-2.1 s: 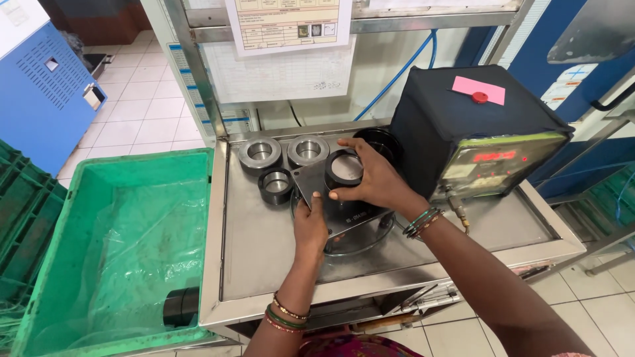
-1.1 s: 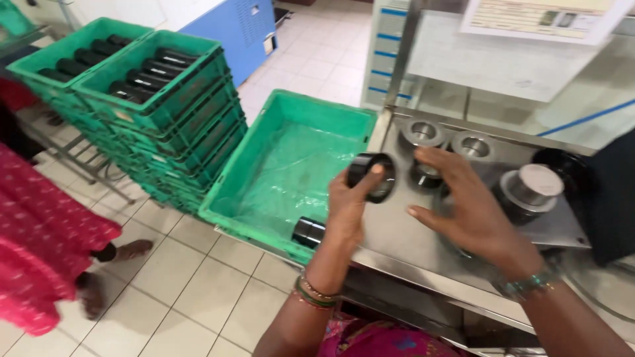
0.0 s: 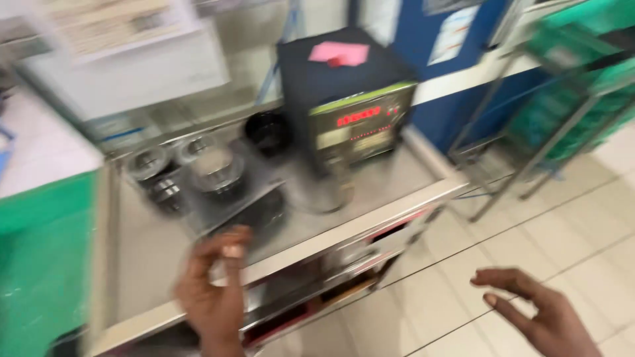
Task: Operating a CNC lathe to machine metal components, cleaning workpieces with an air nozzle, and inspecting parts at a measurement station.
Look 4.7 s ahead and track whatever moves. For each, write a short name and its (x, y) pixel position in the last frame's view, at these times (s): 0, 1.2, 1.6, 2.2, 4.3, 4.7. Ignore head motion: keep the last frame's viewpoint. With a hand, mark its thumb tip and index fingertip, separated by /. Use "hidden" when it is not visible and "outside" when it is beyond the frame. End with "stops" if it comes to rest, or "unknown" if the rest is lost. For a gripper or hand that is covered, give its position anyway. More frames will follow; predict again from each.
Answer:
black air gun with long nozzle: hidden outside (632, 58) outside outside (428, 3)
blue sliding lathe door with window: (456, 25) (456, 25) (456, 25) (456, 25) outside outside
left hand: (236, 242)/(233, 233) (625, 74)/(614, 65) (618, 78)/(593, 65) (564, 8)/(550, 10) (467, 15)/(461, 18) (422, 18)/(411, 18)
right hand: (485, 289)/(481, 273) outside outside (607, 41)/(615, 43) unknown

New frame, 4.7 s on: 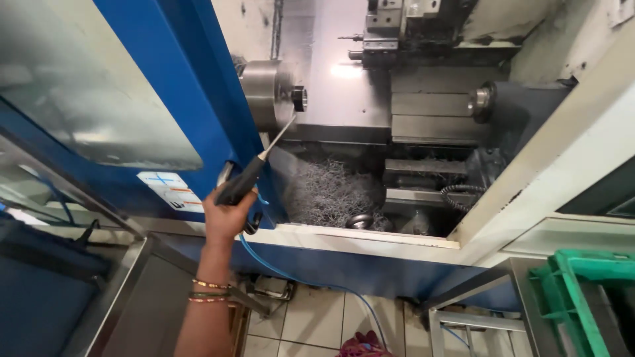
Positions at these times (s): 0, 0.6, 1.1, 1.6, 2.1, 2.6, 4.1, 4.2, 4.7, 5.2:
black metal ring: hidden hidden (365, 188) (355, 132) (326, 67) (310, 63) (388, 109) (381, 106) (333, 84) (320, 89)
black metal ring: (300, 98) (300, 98) (300, 98) (300, 98) (300, 98) (305, 101) (376, 144) (371, 141) (327, 120) (315, 126)
black air gun with long nozzle: (243, 181) (210, 184) (216, 208) (315, 164) (299, 105) (301, 127) (319, 140) (305, 113) (309, 119) (309, 132)
blue sliding lathe door with window: (124, 104) (100, 108) (137, 103) stops
left hand: (256, 191)/(247, 182) (226, 197)/(213, 185) (205, 251)/(219, 229) (325, 185)/(317, 186) (313, 126)/(298, 135) (316, 144)/(298, 146) (330, 153)/(317, 158) (319, 126)/(304, 132) (321, 143)/(302, 141) (320, 155)/(302, 154)

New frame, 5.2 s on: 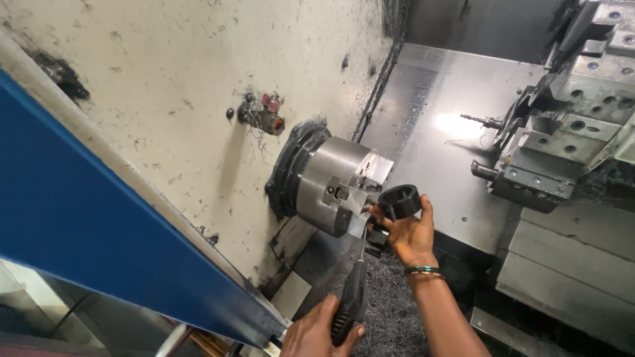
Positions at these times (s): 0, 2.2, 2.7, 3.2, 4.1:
black metal ring: (399, 201) (382, 199) (378, 198) stops
black metal ring: (376, 241) (394, 234) hidden hidden (403, 243)
black air gun with long nozzle: (351, 297) hidden hidden hidden outside
right hand: (426, 196)/(390, 194) (384, 209)/(390, 198) stops

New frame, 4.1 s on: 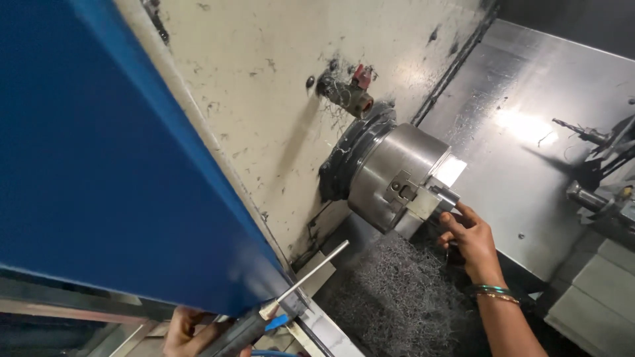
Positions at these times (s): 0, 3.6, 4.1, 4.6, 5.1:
black metal ring: (454, 254) hidden outside outside outside
black air gun with long nozzle: (241, 333) (235, 317) (258, 270) (273, 237) (237, 302)
blue sliding lathe door with window: (104, 188) (104, 188) (104, 188) (104, 188) (99, 276)
left hand: (217, 326)/(209, 303) (249, 325)/(236, 312) unknown
right hand: (442, 216)/(452, 204) (443, 261)/(451, 251) outside unknown

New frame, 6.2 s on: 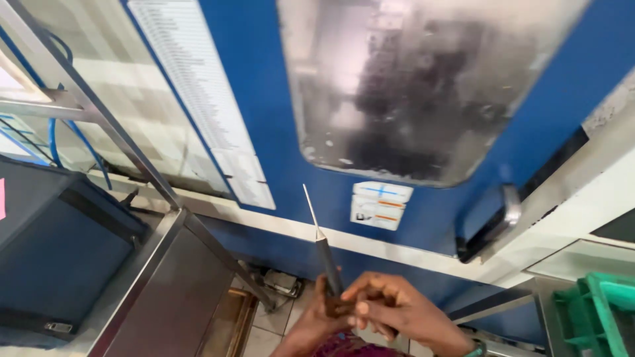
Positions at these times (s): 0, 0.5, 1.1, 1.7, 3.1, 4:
black metal ring: hidden (314, 307) (301, 256) (304, 251) (288, 253) (301, 240)
black air gun with long nozzle: (329, 268) (328, 241) (432, 269) (430, 323) (449, 305) (406, 319)
left hand: (354, 312)/(340, 273) (338, 271)/(343, 246) (317, 223)/(319, 213) (324, 223)/(328, 215) (311, 231)/(317, 214) (304, 229)/(312, 217)
right hand: (355, 305)/(346, 301) (351, 280)/(355, 230) (454, 298)/(427, 272) (448, 351)/(454, 343) (476, 331)/(481, 330) (418, 342)/(422, 332)

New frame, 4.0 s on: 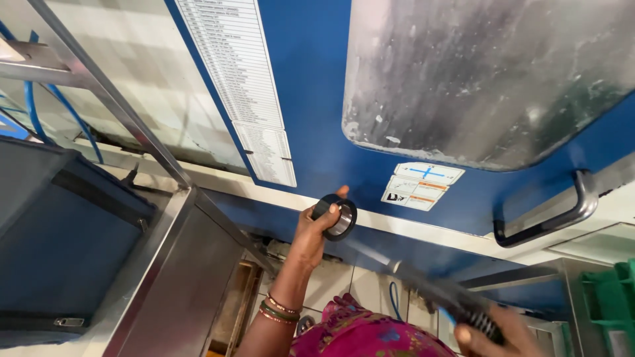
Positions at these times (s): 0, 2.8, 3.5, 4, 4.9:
black metal ring: (334, 217) outside outside outside outside
left hand: (340, 206)/(344, 193) outside outside outside outside
right hand: (459, 319)/(457, 307) outside outside outside outside

